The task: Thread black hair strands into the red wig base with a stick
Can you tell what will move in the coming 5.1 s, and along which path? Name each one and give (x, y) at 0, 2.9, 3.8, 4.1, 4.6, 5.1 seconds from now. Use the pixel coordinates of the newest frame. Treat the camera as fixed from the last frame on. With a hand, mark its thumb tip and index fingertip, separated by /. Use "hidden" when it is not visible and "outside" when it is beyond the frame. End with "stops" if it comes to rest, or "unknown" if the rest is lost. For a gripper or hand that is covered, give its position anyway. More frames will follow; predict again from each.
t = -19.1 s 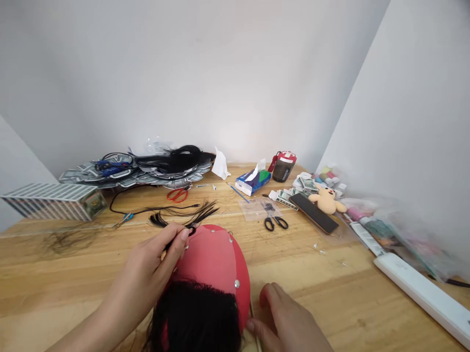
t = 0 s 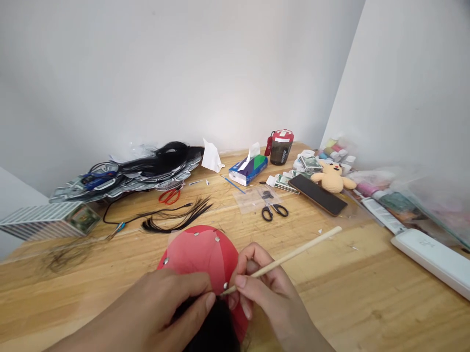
thin wooden stick: (281, 261) (288, 264) (296, 279) (293, 274) (279, 264) (279, 262)
small bundle of black hair strands: (185, 306) (189, 314) (181, 291) (181, 289) (188, 292) (190, 298)
left hand: (219, 284)/(217, 320) (185, 304)/(183, 340) (182, 280)/(192, 307) (182, 282)/(190, 314) (190, 283)/(189, 321) (189, 289)/(187, 327)
right hand: (230, 269)/(238, 278) (234, 271)/(243, 282) (229, 278)/(238, 297) (230, 280)/(236, 299) (231, 267)/(243, 293) (231, 264)/(246, 295)

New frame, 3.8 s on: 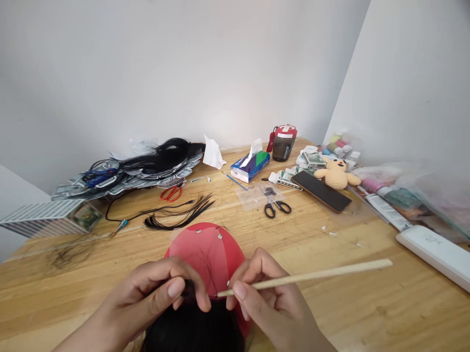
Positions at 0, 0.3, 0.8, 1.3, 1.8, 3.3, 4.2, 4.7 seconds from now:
thin wooden stick: (303, 278) (299, 273) (285, 262) (285, 261) (288, 260) (331, 249) (260, 299) (375, 288)
small bundle of black hair strands: (185, 289) (186, 288) (192, 291) (194, 296) (186, 277) (149, 237) (153, 240) (156, 243)
left hand: (187, 279)/(197, 305) (186, 281)/(195, 312) (194, 281)/(194, 319) (194, 288)/(192, 324) (188, 269)/(204, 286) (160, 231)/(157, 248) (158, 226)/(160, 252) (162, 228)/(164, 257)
right hand: (235, 277)/(243, 296) (235, 279)/(241, 297) (236, 266)/(248, 291) (236, 263)/(251, 293) (241, 255)/(254, 287) (282, 234)/(287, 258) (212, 274)/(227, 243) (305, 217)/(312, 212)

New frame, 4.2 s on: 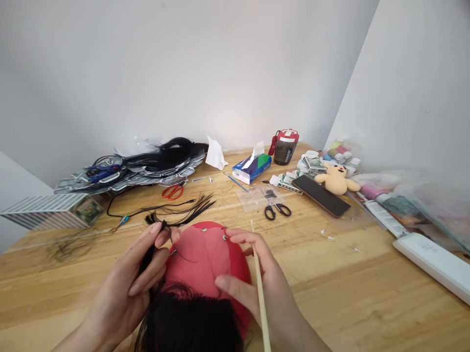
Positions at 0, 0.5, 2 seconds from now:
thin wooden stick: (261, 296) (373, 290) (296, 311)
left hand: (164, 221)/(165, 247) (168, 223)/(168, 252) (226, 286)/(244, 293)
right hand: (214, 271)/(229, 242) (306, 219)/(313, 215) (238, 288)/(235, 290)

